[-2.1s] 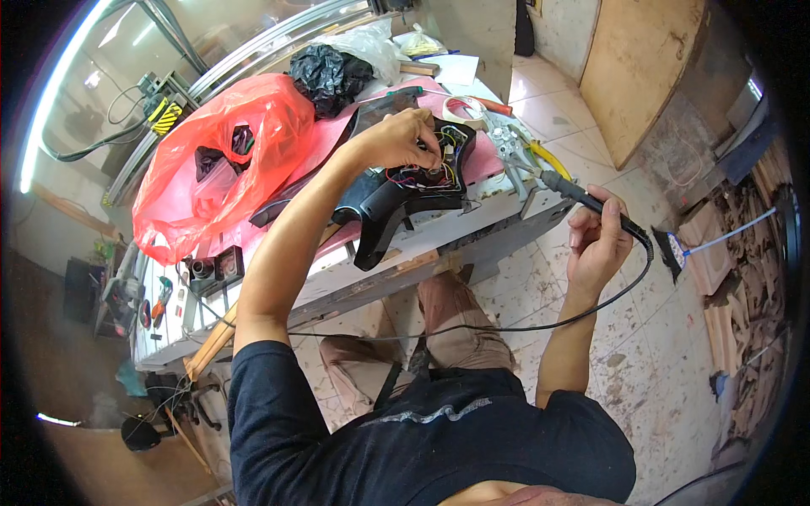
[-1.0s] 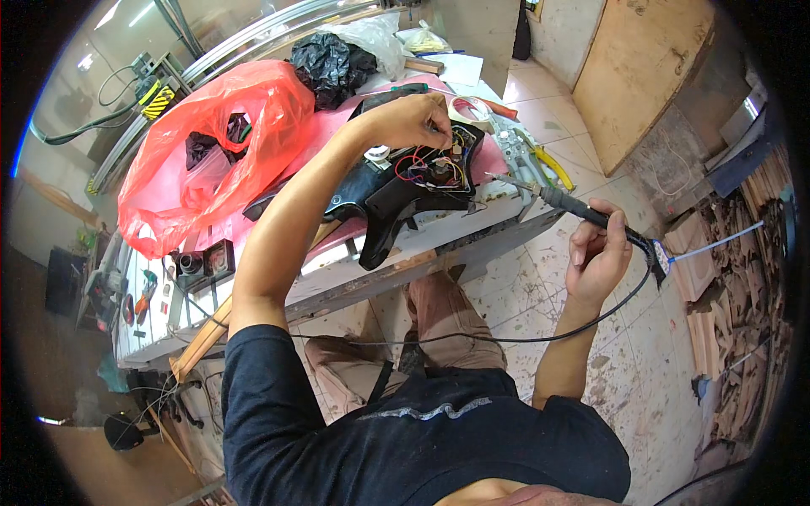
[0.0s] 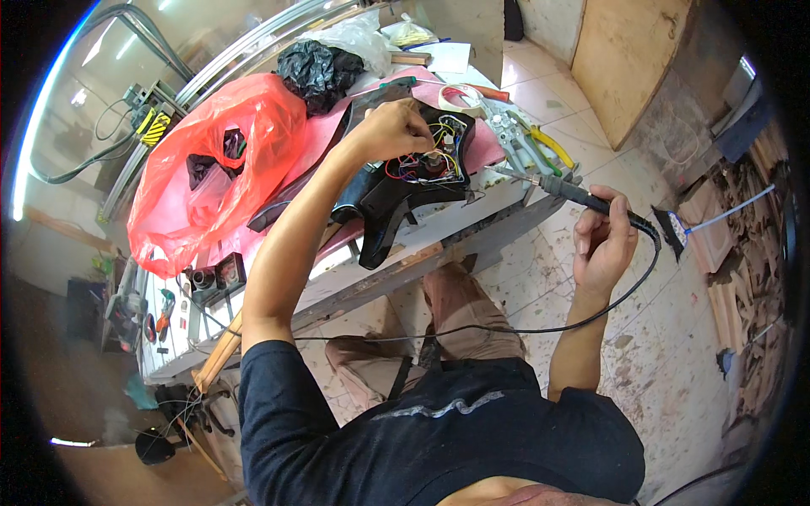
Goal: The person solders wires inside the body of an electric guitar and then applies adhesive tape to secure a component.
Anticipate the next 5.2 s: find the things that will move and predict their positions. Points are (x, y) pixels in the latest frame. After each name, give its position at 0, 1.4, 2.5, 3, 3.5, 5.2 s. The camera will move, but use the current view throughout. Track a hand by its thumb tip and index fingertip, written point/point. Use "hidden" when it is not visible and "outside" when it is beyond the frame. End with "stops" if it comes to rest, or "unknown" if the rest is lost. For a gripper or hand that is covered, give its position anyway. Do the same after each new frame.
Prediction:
left hand: (427, 146)/(425, 143) (438, 146)/(431, 143) (427, 144)/(415, 144) (429, 148)/(421, 145) (428, 151)/(420, 147) (442, 160)/(432, 150)

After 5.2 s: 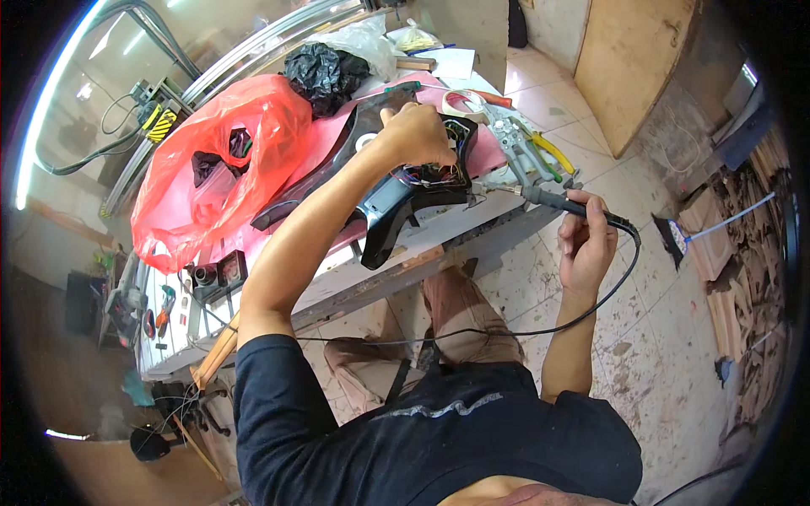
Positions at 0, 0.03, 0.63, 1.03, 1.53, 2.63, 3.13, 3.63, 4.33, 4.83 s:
left hand: (445, 164)/(435, 154) (444, 163)/(435, 151) (436, 157)/(438, 152) (435, 166)/(439, 161) (434, 165)/(440, 161) (433, 173)/(430, 164) (425, 168)/(422, 160) (425, 162)/(430, 160) (452, 147)/(452, 140) (442, 159)/(450, 150)

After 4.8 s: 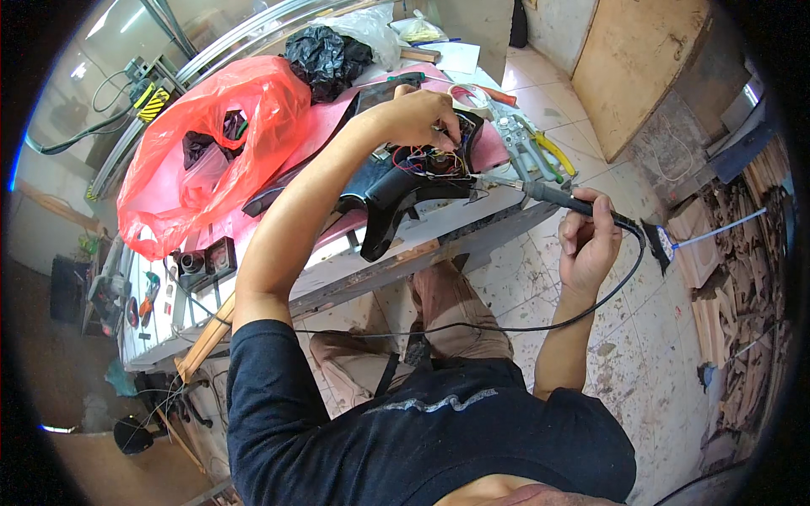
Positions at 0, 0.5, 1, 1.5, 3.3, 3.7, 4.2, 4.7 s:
soldering iron: (557, 197) (554, 195) (541, 193) (515, 187) hidden (494, 174) stops
right hand: (606, 198)/(578, 193) (603, 195)/(575, 192) (584, 193)/(559, 191) (531, 185)/(520, 178) unknown

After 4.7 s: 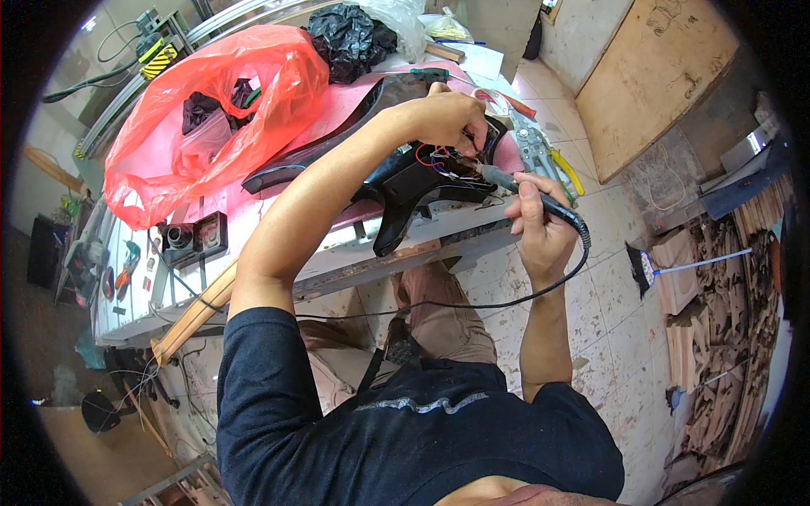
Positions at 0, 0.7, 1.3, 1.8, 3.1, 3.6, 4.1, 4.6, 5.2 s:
soldering iron: (516, 183) (514, 182) (513, 183) (530, 191) (559, 209) (562, 212) (566, 216) (575, 218) (585, 221)
right hand: (522, 185)/(517, 177) (520, 182)/(515, 175) (520, 180)/(513, 174) (542, 193)/(534, 183) (581, 213)/(568, 200) (583, 216)/(571, 202) (590, 221)/(576, 206) unknown

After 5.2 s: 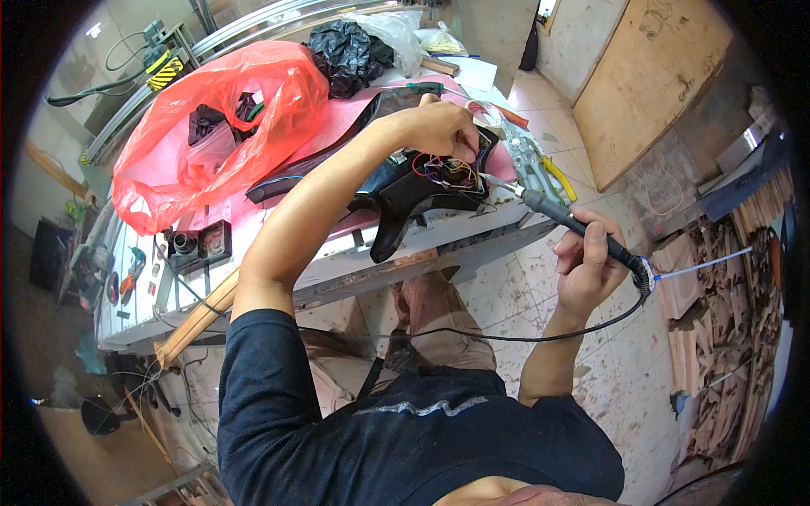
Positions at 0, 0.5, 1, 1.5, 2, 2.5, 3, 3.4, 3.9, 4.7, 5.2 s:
soldering iron: (562, 216) (582, 195) (199, 254) (180, 206) (183, 214) (179, 229) stops
white tape roll with red core: (485, 114) (485, 114) (485, 114) (485, 114) (485, 114) (485, 114) (473, 115) (493, 78) (512, 222) (477, 252) (461, 259)
left hand: (464, 164)/(467, 156) (310, 156)/(334, 140) (339, 374)/(351, 376) (347, 364)/(358, 367) (339, 364)/(351, 369) (340, 368)/(350, 373) (363, 365)/(364, 372) (401, 359)/(403, 357) (501, 274)/(492, 245) (496, 273)/(482, 266) (500, 276)/(482, 273)
right hand: (596, 221)/(577, 210) (636, 222)/(602, 177) (247, 212)/(235, 196) (169, 192)/(188, 205) (179, 222)/(194, 234) (400, 69)/(397, 77) (475, 128)/(476, 124) (506, 83)/(496, 89) (535, 222)/(516, 207) (513, 266)/(517, 261) (519, 277)/(530, 240)

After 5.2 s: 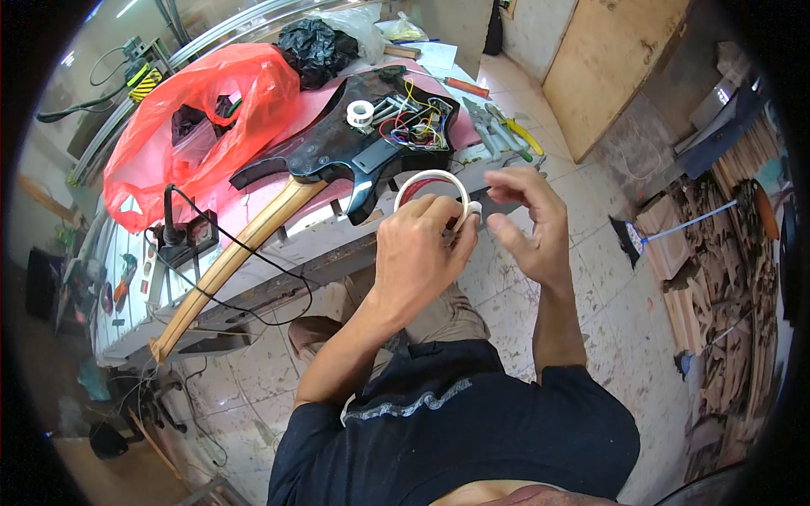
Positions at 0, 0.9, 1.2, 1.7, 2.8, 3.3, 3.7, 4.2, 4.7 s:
white tape roll with red core: (432, 202) (443, 199) (456, 111) (500, 104) (502, 112) stops
small piece of tape: hidden (491, 218) (525, 180) (540, 190) (454, 117) (439, 119) (434, 118) (435, 111) (438, 109)
left hand: (473, 218)/(456, 218) (472, 223)/(463, 227) (469, 146)/(455, 139) (491, 113)/(490, 106) (409, 123)/(408, 118) (399, 119)/(412, 119) (424, 120)/(424, 113) (428, 109)/(423, 103) (428, 106)/(419, 98)
right hand: (490, 214)/(495, 178) (503, 199)/(496, 202) (541, 177)/(523, 174) (550, 188)/(543, 183) (453, 123)/(452, 115) (441, 120)/(446, 78) (439, 121)/(440, 86) (438, 113)/(435, 105) (442, 109)/(443, 113)

